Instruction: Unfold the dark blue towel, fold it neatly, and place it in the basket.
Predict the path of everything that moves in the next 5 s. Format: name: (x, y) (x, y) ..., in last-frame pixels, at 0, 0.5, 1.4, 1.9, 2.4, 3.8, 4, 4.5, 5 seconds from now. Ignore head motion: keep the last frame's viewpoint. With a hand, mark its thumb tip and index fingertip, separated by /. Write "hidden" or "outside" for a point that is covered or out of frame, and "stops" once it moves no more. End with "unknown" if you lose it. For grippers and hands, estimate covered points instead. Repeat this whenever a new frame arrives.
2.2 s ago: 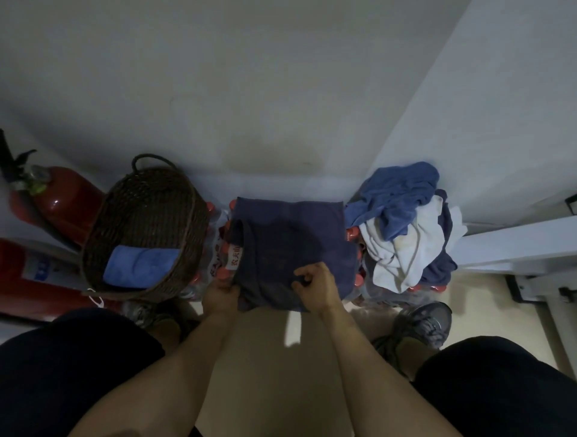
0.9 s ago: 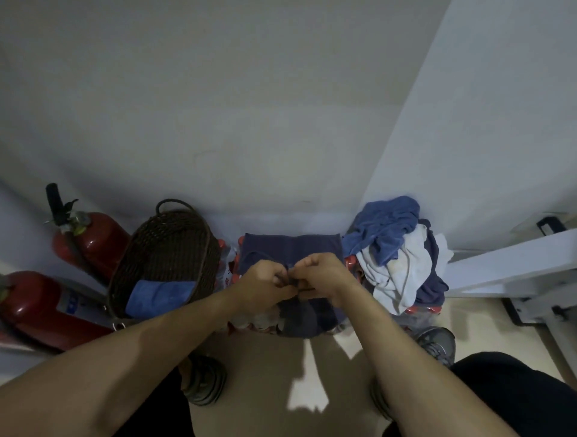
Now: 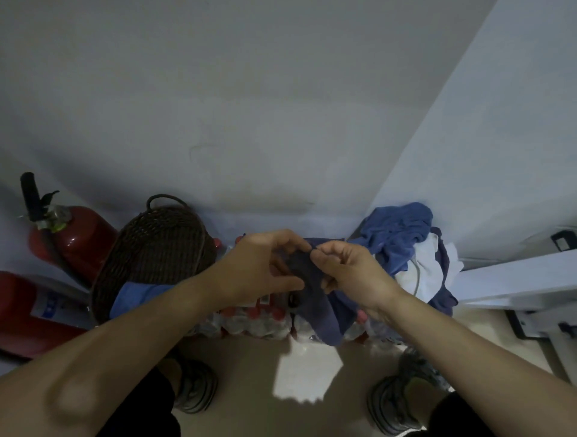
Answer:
dark blue towel: (316, 290) (299, 288) (295, 286) (295, 281) (292, 278) (299, 284) stops
left hand: (302, 282)/(310, 248) (294, 247)/(297, 248) (303, 229)/(303, 244) (299, 222)/(293, 237) (297, 215)/(298, 229) (238, 270)/(233, 284) (235, 253)/(234, 264) (236, 250)/(236, 259) (242, 234)/(238, 239)
right hand: (313, 253)/(310, 262) (312, 242)/(288, 271) (293, 261)/(305, 260) (308, 254)/(303, 256) (291, 272)/(311, 262) (387, 282)/(383, 295) (372, 249)/(363, 258) (352, 249)/(350, 256) (344, 238)/(346, 243)

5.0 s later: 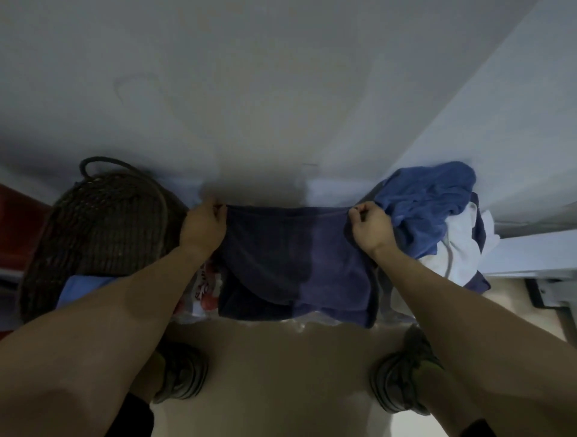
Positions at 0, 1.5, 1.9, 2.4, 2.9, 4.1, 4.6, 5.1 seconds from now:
dark blue towel: (296, 264) (291, 262) (287, 259) (289, 267) (282, 272) (281, 279) (279, 276) (283, 275)
left hand: (221, 206)/(217, 212) (245, 209)/(239, 205) (252, 218)/(238, 220) (225, 290)/(228, 286) (204, 312)/(203, 306) (213, 339)/(214, 344) (218, 344)/(217, 349) (216, 335)/(208, 342)
right hand: (354, 208)/(356, 213) (298, 205)/(298, 193) (262, 191)/(267, 198) (254, 200)/(256, 205) (252, 201)/(255, 206) (246, 201)/(245, 204) (228, 207)/(236, 211) (236, 209)/(242, 202)

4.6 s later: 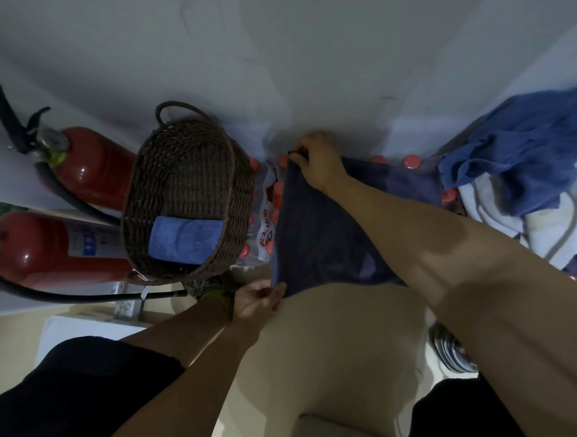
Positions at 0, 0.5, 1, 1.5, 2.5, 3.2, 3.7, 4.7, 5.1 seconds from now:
dark blue towel: (344, 227) (349, 226) (358, 226) (359, 223) (351, 221) (346, 218) (350, 223) (357, 231) (357, 233)
left hand: (283, 287)/(282, 291) (281, 278)/(274, 284) (329, 192)/(317, 163) (330, 190)/(318, 165) (382, 197)/(384, 165) (411, 206)/(417, 175) (412, 209)/(420, 174) (305, 268)/(304, 267) (294, 268)/(292, 269)
right hand: (292, 154)/(300, 159) (301, 155)/(307, 149) (434, 191)/(438, 175) (422, 173)/(424, 167) (453, 191)/(459, 185) (431, 281)/(439, 283) (423, 290)/(427, 310) (420, 291)/(426, 288) (424, 291)/(435, 299)

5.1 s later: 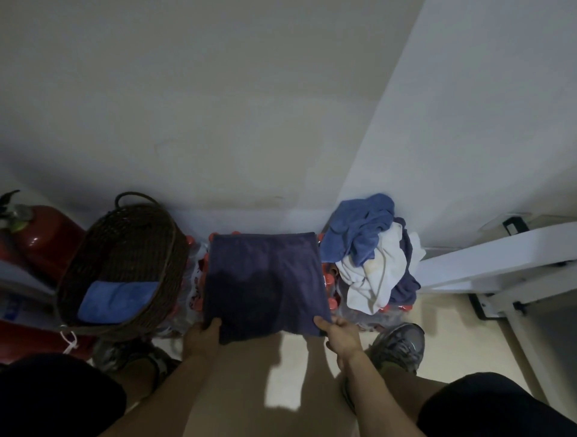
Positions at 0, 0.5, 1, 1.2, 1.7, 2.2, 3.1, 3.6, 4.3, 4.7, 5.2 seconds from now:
dark blue towel: (266, 285) (263, 292) (263, 297) (263, 299) (274, 241) (269, 216) (266, 283) (270, 291) (268, 275) (268, 281) (262, 285)
left hand: (217, 320)/(216, 324) (210, 327)/(204, 329) (191, 339)/(190, 333) (191, 334)/(190, 333) (188, 203)/(194, 199) (182, 202)/(191, 185) (198, 335)/(206, 310) (199, 320)/(196, 326) (211, 251)/(211, 259) (219, 265)/(219, 257) (211, 265)/(210, 261)
right hand: (313, 322)/(320, 326) (308, 327)/(319, 335) (316, 337)/(320, 336) (321, 339)/(325, 338) (347, 214)/(342, 216) (352, 202)/(348, 192) (339, 325)/(332, 318) (342, 332)/(350, 330) (324, 252)/(327, 258) (317, 257)/(323, 264) (310, 262)/(319, 268)

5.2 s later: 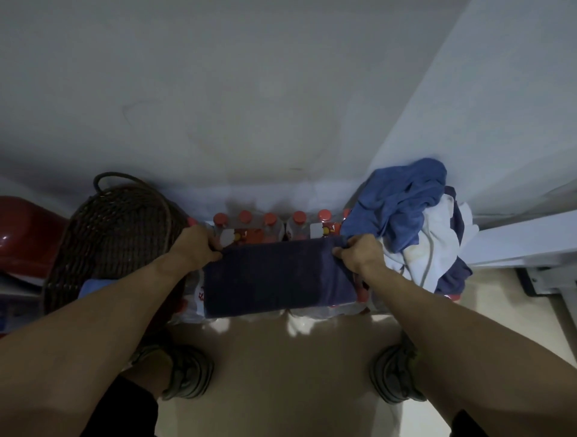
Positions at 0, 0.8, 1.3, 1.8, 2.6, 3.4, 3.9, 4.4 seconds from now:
dark blue towel: (279, 276) (291, 273) (288, 271) (299, 281) (289, 281) (262, 280) (273, 276) (335, 338)
left hand: (219, 254)/(217, 248) (234, 252)/(234, 254) (219, 246)/(216, 245) (262, 280)/(250, 255) (245, 274)/(235, 267) (250, 283)/(244, 273) (264, 264)/(266, 260) (337, 303)/(339, 291)
right hand: (336, 247)/(346, 254) (343, 247)/(350, 244) (350, 238)/(356, 244) (365, 252)/(372, 258) (330, 246)/(341, 248) (255, 272)/(250, 264) (277, 273)/(266, 215) (356, 327)/(363, 316)

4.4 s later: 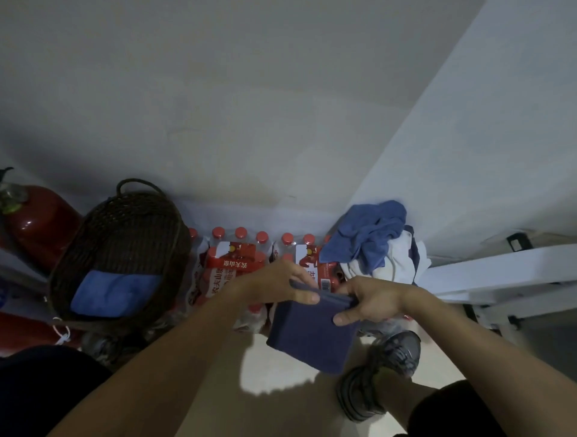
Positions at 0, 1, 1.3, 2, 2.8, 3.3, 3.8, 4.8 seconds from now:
dark blue towel: (314, 329) (331, 285) (328, 279) (322, 280) (325, 283) (326, 293) (325, 292) (336, 277)
left hand: (318, 297)/(320, 290) (317, 267)/(322, 260) (314, 264)/(305, 250) (313, 316)/(314, 289) (311, 281)/(304, 283) (309, 279)/(303, 277) (307, 271)/(295, 265) (337, 263)/(331, 241)
right hand: (331, 320)/(337, 315) (342, 269)/(345, 261) (346, 256)/(348, 258) (328, 306)/(332, 288) (344, 308)/(342, 301) (346, 287)/(350, 294) (348, 288)/(347, 298) (335, 296)/(348, 235)

